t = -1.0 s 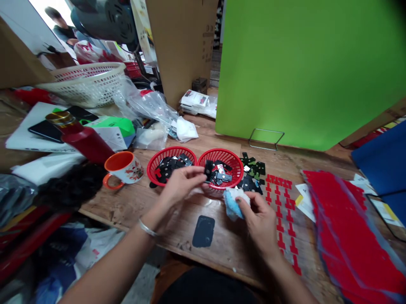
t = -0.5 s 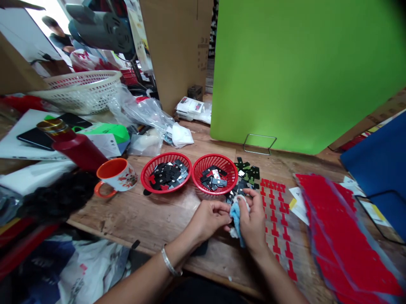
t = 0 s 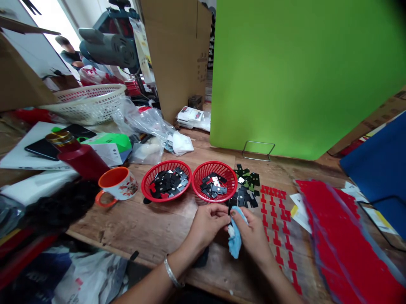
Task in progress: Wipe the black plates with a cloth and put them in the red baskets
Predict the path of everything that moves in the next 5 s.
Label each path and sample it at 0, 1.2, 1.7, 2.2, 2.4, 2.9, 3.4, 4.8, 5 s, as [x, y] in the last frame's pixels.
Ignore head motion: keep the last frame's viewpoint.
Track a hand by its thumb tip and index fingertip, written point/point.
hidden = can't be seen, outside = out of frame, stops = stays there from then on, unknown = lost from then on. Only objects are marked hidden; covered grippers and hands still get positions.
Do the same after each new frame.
blue and white cloth: [235, 231] [237, 230] [229, 221] [245, 223] [235, 229] [239, 226] [235, 227] [225, 224] [235, 220]
small black plate: hidden [177, 165] [200, 187] [231, 216] [228, 212] hidden hidden hidden hidden
left hand: [234, 216]/[231, 211] [176, 161]/[173, 160] [227, 205]/[230, 212] [236, 222]/[233, 219] [235, 218]/[231, 214] [191, 179]/[193, 174] [165, 190]/[165, 187] [229, 218]/[228, 220] [231, 219]/[229, 222]
right hand: [232, 212]/[230, 218] [236, 211]/[239, 212] [228, 223]/[222, 205] [247, 204]/[241, 203] [233, 219]/[228, 213] [234, 216]/[236, 222] [231, 218]/[232, 223] [226, 220]/[221, 205] [236, 208]/[236, 201]

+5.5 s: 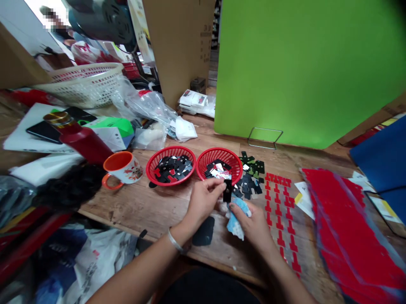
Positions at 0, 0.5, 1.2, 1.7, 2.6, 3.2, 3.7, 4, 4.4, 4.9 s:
blue and white cloth: [237, 216] [237, 213] [225, 200] [236, 210] [233, 218] [228, 223] [225, 227] [231, 227] [232, 220] [231, 199]
small black plate: hidden hidden [213, 190] [228, 215] hidden hidden hidden hidden hidden hidden
small black plate: hidden hidden hidden hidden hidden [177, 162] [208, 165] hidden hidden hidden
left hand: [228, 184]/[227, 183] [169, 166]/[172, 163] [213, 183]/[211, 180] [232, 203]/[229, 205] [183, 157]/[185, 155] [174, 159]/[181, 157] [194, 154]/[195, 149] [167, 170]/[167, 169] [168, 166]/[165, 164] [231, 202]/[229, 200]
right hand: [231, 205]/[232, 212] [234, 203]/[233, 203] [230, 203]/[230, 185] [235, 194]/[232, 199] [230, 211]/[228, 201] [225, 215]/[222, 209] [222, 218]/[220, 212] [227, 216]/[232, 212] [233, 209]/[230, 204] [232, 208]/[226, 190]

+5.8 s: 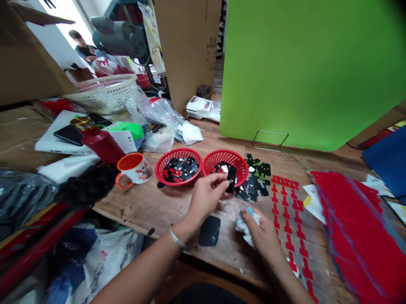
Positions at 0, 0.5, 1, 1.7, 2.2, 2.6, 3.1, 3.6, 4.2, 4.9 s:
blue and white cloth: [247, 225] [243, 230] [239, 227] [244, 229] [256, 219] [249, 223] [247, 226] [248, 226] [233, 237] [239, 240]
small black plate: hidden hidden [196, 167] [239, 213] [227, 173] hidden hidden hidden hidden hidden
small plate with red face: hidden hidden hidden hidden hidden hidden hidden [178, 162] [236, 213] [239, 212]
left hand: [232, 184]/[232, 179] [186, 162]/[183, 164] [198, 173]/[194, 168] [244, 231]/[238, 221] [228, 181]/[226, 175] [178, 176]/[179, 172] [180, 177]/[179, 176] [181, 160]/[176, 155] [239, 215]/[238, 216] [243, 237]/[241, 225]
right hand: [241, 211]/[241, 220] [239, 216]/[237, 220] [240, 215]/[235, 209] [245, 211]/[237, 206] [256, 210]/[253, 229] [255, 211]/[247, 232] [247, 215]/[244, 237] [254, 217]/[242, 229] [239, 235]/[236, 207] unknown

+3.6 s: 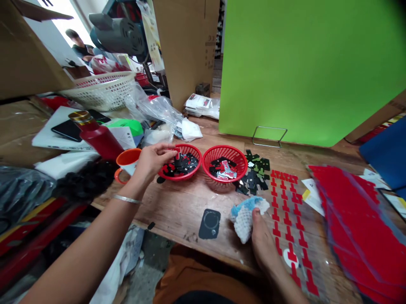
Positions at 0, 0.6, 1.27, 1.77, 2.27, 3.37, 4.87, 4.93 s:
blue and white cloth: [247, 217] [233, 228] [239, 230] [244, 233] [255, 228] [235, 232] [249, 225] [247, 226]
small plate with red face: [177, 155] [236, 204] [239, 204] [242, 203] hidden hidden hidden hidden
left hand: [180, 153]/[176, 149] [239, 206]/[238, 207] [243, 226]/[241, 216] [243, 214]/[239, 208] [202, 160]/[204, 158] [241, 214]/[239, 217] [187, 167]/[186, 160] [186, 168]/[186, 162]
right hand: [254, 207]/[242, 221] [239, 226]/[236, 199] unknown

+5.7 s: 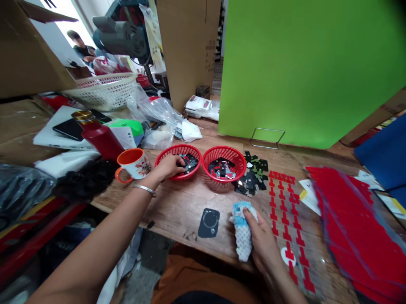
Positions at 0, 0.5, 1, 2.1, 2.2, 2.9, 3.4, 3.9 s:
blue and white cloth: [242, 229] [242, 229] [225, 212] [231, 232] [236, 237] [237, 228] [238, 231] [236, 212]
small black plate: [180, 163] [181, 159] hidden [230, 209] [231, 209] hidden hidden hidden
left hand: [184, 170]/[184, 166] [185, 164]/[180, 157] [230, 203]/[228, 198] [234, 211]/[233, 212] [235, 209]/[234, 212] [172, 166]/[177, 159] [172, 168]/[172, 164] [215, 196]/[214, 189]
right hand: [244, 209]/[240, 209] [242, 210]/[239, 210] [235, 215]/[227, 199] [233, 216]/[230, 206] [230, 219]/[228, 220] [242, 209]/[237, 215] [241, 210]/[238, 210] [241, 210]/[242, 193]

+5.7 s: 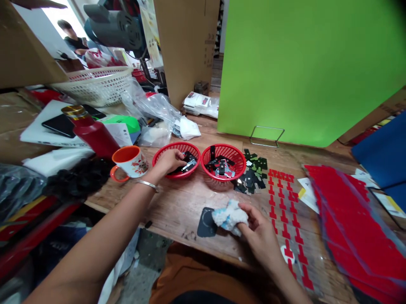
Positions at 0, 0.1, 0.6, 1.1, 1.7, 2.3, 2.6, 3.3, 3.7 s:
blue and white cloth: [229, 217] [232, 218] [250, 208] [240, 213] [242, 218] [245, 217] [242, 220] [240, 212] [249, 217]
small black plate: hidden [186, 157] [210, 186] [221, 196] [235, 209] hidden hidden hidden hidden
left hand: [188, 165]/[184, 161] [186, 160]/[182, 158] [213, 181]/[208, 176] [242, 224]/[242, 213] [239, 218]/[236, 213] [189, 158]/[188, 158] [186, 165]/[182, 168] [242, 223]/[238, 217] [240, 216]/[232, 214]
right hand: [238, 221]/[238, 204] [239, 218]/[238, 216] [244, 209]/[252, 204] [242, 215]/[238, 203] [236, 222]/[232, 218] [247, 212]/[245, 223] [242, 214]/[239, 222] [237, 211]/[236, 201] [246, 208]/[238, 212]

